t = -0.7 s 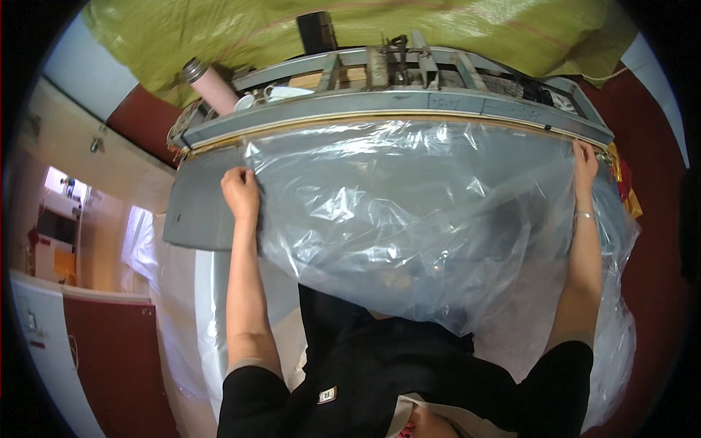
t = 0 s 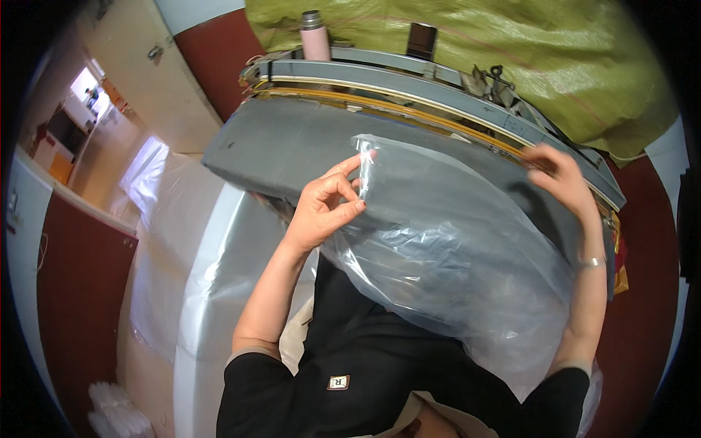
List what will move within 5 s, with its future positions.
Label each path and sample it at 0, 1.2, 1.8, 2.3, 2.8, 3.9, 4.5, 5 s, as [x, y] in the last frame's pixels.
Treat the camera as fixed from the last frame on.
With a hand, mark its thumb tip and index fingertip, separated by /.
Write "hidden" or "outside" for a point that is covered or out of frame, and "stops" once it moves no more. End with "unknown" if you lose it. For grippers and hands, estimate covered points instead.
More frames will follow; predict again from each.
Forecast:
clear plastic sheet: [460, 257] [359, 276] [357, 283] [368, 320] [438, 312] stops
clear plastic sheet: [214, 285] [211, 318] [205, 319] [226, 285] [241, 285] [287, 269] [306, 267] [312, 266]
left hand: [367, 203]/[356, 205] [191, 365]/[185, 366] [166, 326]/[167, 326] [161, 224]/[168, 218] [170, 238]/[176, 234] [352, 181]/[353, 168] [316, 205]/[307, 199] [311, 211]/[302, 209]
right hand: [537, 182]/[532, 162] [311, 155]/[314, 164] [322, 175]/[316, 169] [296, 287]/[286, 276] [301, 260]/[298, 247] [373, 202]/[378, 194] [384, 177]/[383, 179] [367, 172]/[365, 165]

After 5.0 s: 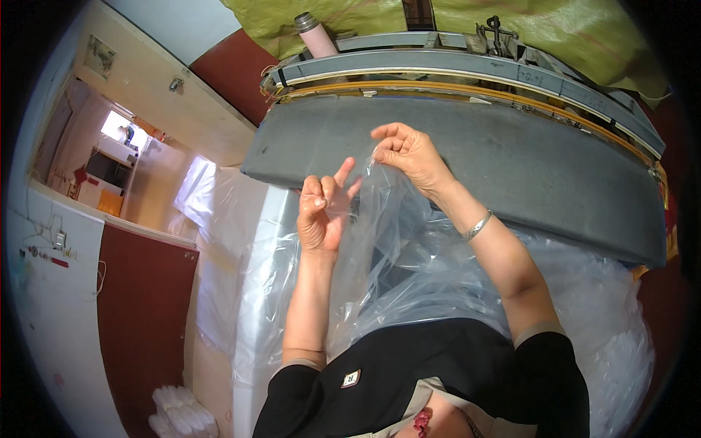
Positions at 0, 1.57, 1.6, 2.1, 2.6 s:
clear plastic sheet: [350, 252] [446, 210] [453, 204] [503, 240] [519, 238]
left hand: [326, 199]/[319, 198] [287, 122]/[274, 116] [289, 119]/[277, 113] [514, 282]/[537, 261] [334, 156]/[307, 124]
right hand: [376, 154]/[374, 147] [662, 239]/[663, 246] [667, 246]/[667, 252] [666, 227]/[665, 234] [660, 215]/[661, 221]

